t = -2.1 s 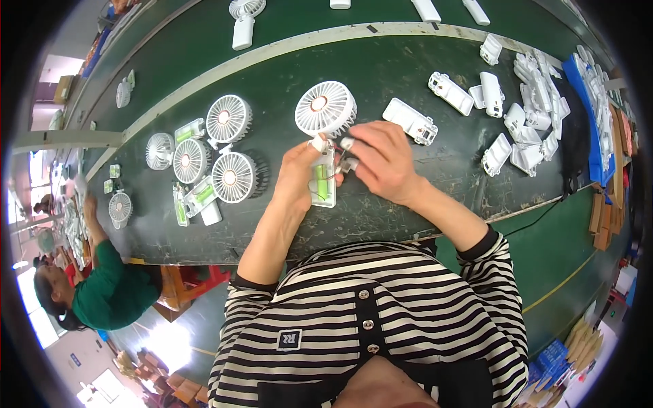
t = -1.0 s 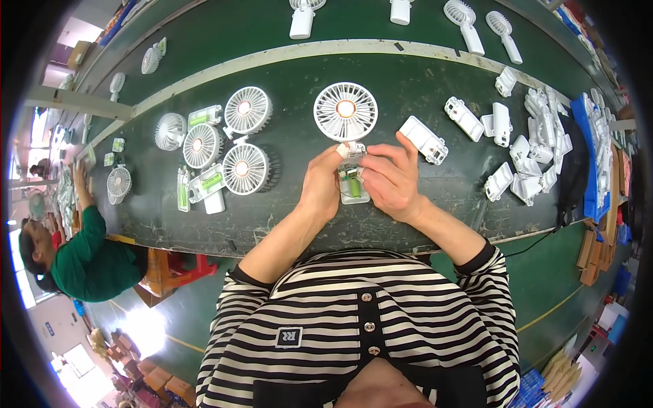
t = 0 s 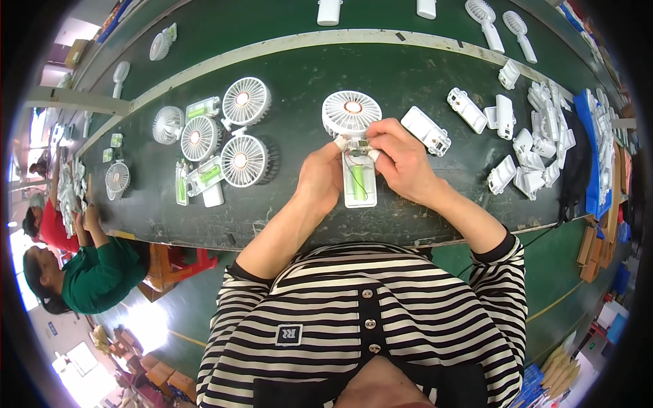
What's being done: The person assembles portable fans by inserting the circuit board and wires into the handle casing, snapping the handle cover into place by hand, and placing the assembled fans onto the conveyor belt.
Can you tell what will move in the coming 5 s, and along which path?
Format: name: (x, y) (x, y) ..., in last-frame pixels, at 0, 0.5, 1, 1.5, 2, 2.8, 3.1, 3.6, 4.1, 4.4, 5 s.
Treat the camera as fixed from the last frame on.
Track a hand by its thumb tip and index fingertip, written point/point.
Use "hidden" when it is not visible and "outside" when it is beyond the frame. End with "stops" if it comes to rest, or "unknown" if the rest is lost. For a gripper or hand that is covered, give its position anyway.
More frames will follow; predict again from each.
white handle cover: (425, 131) (425, 131) (425, 131) (425, 131) (425, 131) (425, 131) (425, 131) (425, 131) (411, 119) (408, 132) (406, 147)
left hand: (341, 139)/(360, 135) (341, 139)/(358, 137) (346, 149)/(358, 148) (362, 163)/(368, 161) (359, 159)/(364, 161) (358, 166)/(365, 162) (356, 156)/(365, 154) (357, 154)/(364, 152) (350, 154)/(359, 153) (352, 155)/(359, 154) (356, 156)/(364, 154)
right hand: (381, 152)/(375, 147) (380, 155)/(371, 147) (371, 168)/(367, 157) (377, 170)/(370, 159) (376, 169)/(377, 164) (378, 167)/(377, 160) (378, 167)/(375, 160) (385, 163)/(378, 153) (411, 128)/(412, 99) (411, 142)/(420, 108) (394, 179)/(414, 138)

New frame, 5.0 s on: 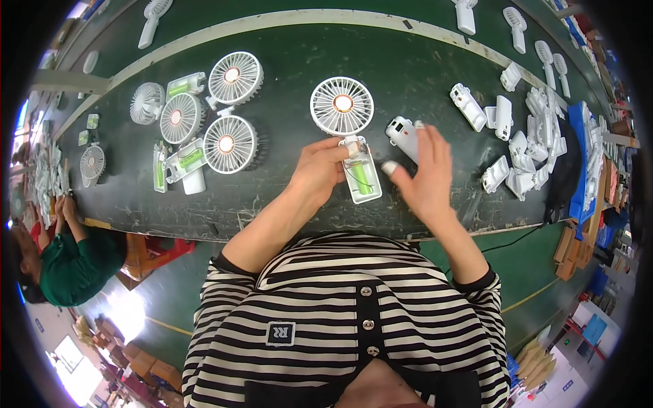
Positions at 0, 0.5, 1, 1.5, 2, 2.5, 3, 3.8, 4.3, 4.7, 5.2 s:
white portable fan: (346, 129) (347, 126) (350, 129) (356, 140) (354, 136) (354, 136) (355, 136) (349, 129) stops
white handle cover: (406, 139) (414, 141) (414, 141) (410, 142) (375, 179) (370, 176) (369, 178) (373, 177) (373, 179) (373, 172) (372, 169)
left hand: (354, 145)/(361, 142) (359, 146)/(364, 140) (360, 147)/(366, 145) (364, 157)/(371, 154) (353, 140)/(368, 149) (348, 139)/(366, 146) (367, 148)/(373, 153) (365, 146)/(375, 143) (365, 150)/(376, 143) (367, 147)/(378, 138) (366, 145)/(380, 138)
right hand: (391, 171)/(416, 130) (360, 164)/(376, 127) (373, 165)/(388, 131) (411, 163)/(422, 135) (383, 199)/(392, 164) (372, 194)/(382, 162) (365, 197)/(381, 162) (365, 183)/(365, 172) (363, 184)/(364, 176) (360, 181)/(363, 167) (357, 177)/(360, 162)

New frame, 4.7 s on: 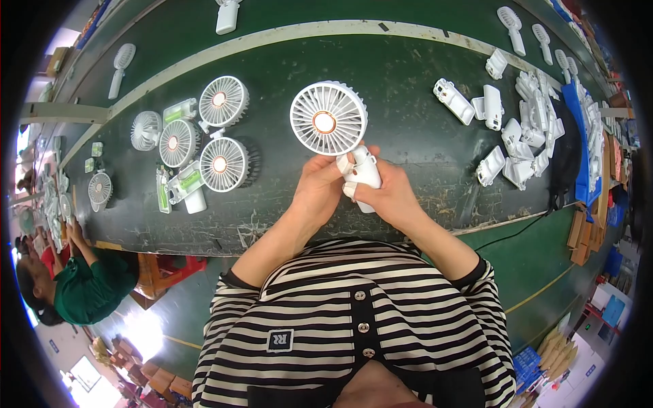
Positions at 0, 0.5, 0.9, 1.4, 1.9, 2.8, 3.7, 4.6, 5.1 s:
white portable fan: (336, 139) (338, 138) (337, 135) (331, 108) outside (468, 9) stops
white handle cover: (364, 178) (363, 175) (360, 173) (354, 151) (367, 18) (400, 4) stops
white portable fan: hidden hidden hidden outside outside outside (431, 89) (407, 98) (350, 128)
left hand: (350, 154)/(362, 145) (349, 153)/(364, 145) (348, 149)/(360, 143) (352, 136)/(356, 121) (351, 103)/(356, 99) (362, 102)/(363, 107) (347, 107)/(361, 80) (337, 124)/(344, 120) (354, 160)/(354, 144)
right hand: (349, 188)/(353, 175) (346, 185)/(349, 170) (344, 181)/(346, 167) (344, 159)/(341, 146) (362, 36)/(375, 17) outside (454, 90)/(464, 79) (447, 92)/(446, 67) (373, 94)/(368, 77)

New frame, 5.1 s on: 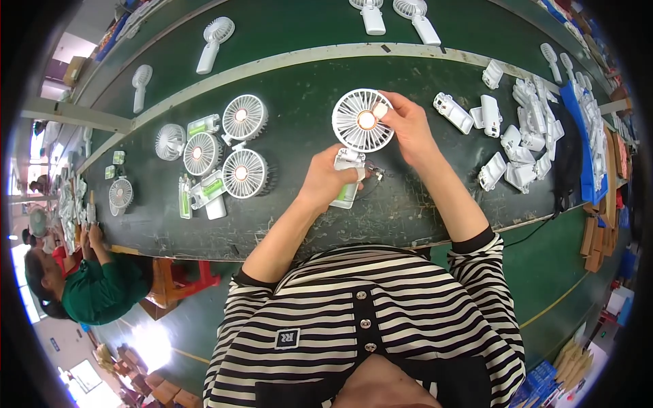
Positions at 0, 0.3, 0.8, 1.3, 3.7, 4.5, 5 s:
white portable fan: (358, 140) (360, 136) (341, 127) (353, 143) stops
left hand: (363, 169)/(362, 155) (362, 155)/(362, 154) (339, 135)/(347, 147) (347, 150)/(356, 165) (339, 147)/(357, 143) (338, 150)/(354, 148) (357, 162)/(360, 160)
right hand: (377, 109)/(373, 95) (379, 107)/(372, 94) (384, 143)/(385, 132) (383, 174)/(374, 165) (375, 155)/(370, 148) (370, 164)/(367, 157) (371, 168)/(365, 158)

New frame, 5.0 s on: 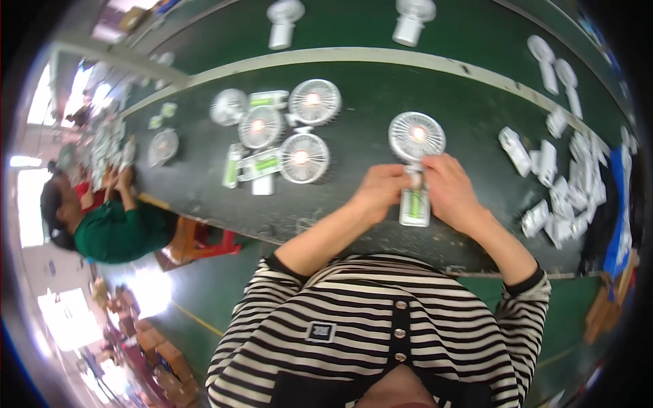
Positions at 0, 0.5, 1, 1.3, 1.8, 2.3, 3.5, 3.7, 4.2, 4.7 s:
white portable fan: (415, 156) (416, 157) (421, 155) (420, 158) (407, 146) (413, 152) (403, 166) stops
white handle cover: (515, 151) (515, 151) (515, 151) (515, 151) (515, 151) (515, 151) (452, 179) (452, 183) (412, 200) (410, 199)
left hand: (417, 176)/(419, 175) (416, 177)/(419, 179) (406, 163)/(417, 167) (412, 173)/(418, 177) (408, 164)/(413, 158) (401, 169)/(407, 162) (412, 182)/(418, 184) (414, 184)/(420, 185) (400, 167)/(417, 175) (404, 167)/(418, 177)
right hand: (429, 186)/(426, 175) (431, 186)/(430, 182) (428, 185)/(427, 180) (429, 186)/(425, 181) (413, 184)/(432, 151) (401, 178)/(414, 150) (453, 202)/(465, 176) (452, 204)/(467, 175) (423, 224)/(431, 186) (418, 222)/(426, 187)

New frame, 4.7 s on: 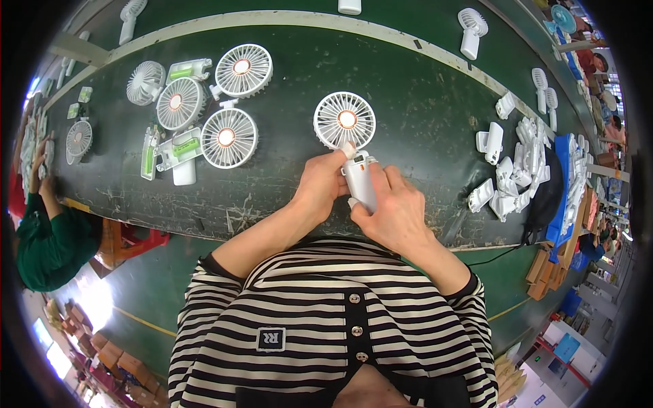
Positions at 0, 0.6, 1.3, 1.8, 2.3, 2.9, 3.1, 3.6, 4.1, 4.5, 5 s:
white portable fan: (347, 141) (345, 141) (320, 134) (330, 136) (340, 133) (365, 6) outside (391, 6) stops
white handle cover: (359, 182) (360, 185) (349, 181) (358, 177) (361, 174) (380, 26) (388, 25) (408, 23) stops
white portable fan: (241, 71) (241, 71) (241, 71) (241, 71) (241, 71) (241, 71) (241, 71) (272, 93) (417, 124) (419, 127) (455, 113)
left hand: (347, 143)/(361, 154) (358, 151)/(363, 158) (360, 154)/(370, 147) (370, 159)/(377, 148) (379, 162)/(381, 150) (340, 150)/(343, 132) (323, 186)/(326, 166) (359, 202)/(370, 179) (344, 150)/(346, 133) (361, 78)/(334, 42) (357, 117)/(358, 108)
right hand: (364, 203)/(372, 166) (355, 217)/(377, 171) (353, 194)/(359, 178) (355, 186)/(359, 172) (362, 182)/(359, 166) (380, 35)/(390, 26) (354, 13)/outside (275, 98)/(295, 52) (424, 125)/(441, 108) (420, 134)/(447, 110) (474, 109)/(472, 95)

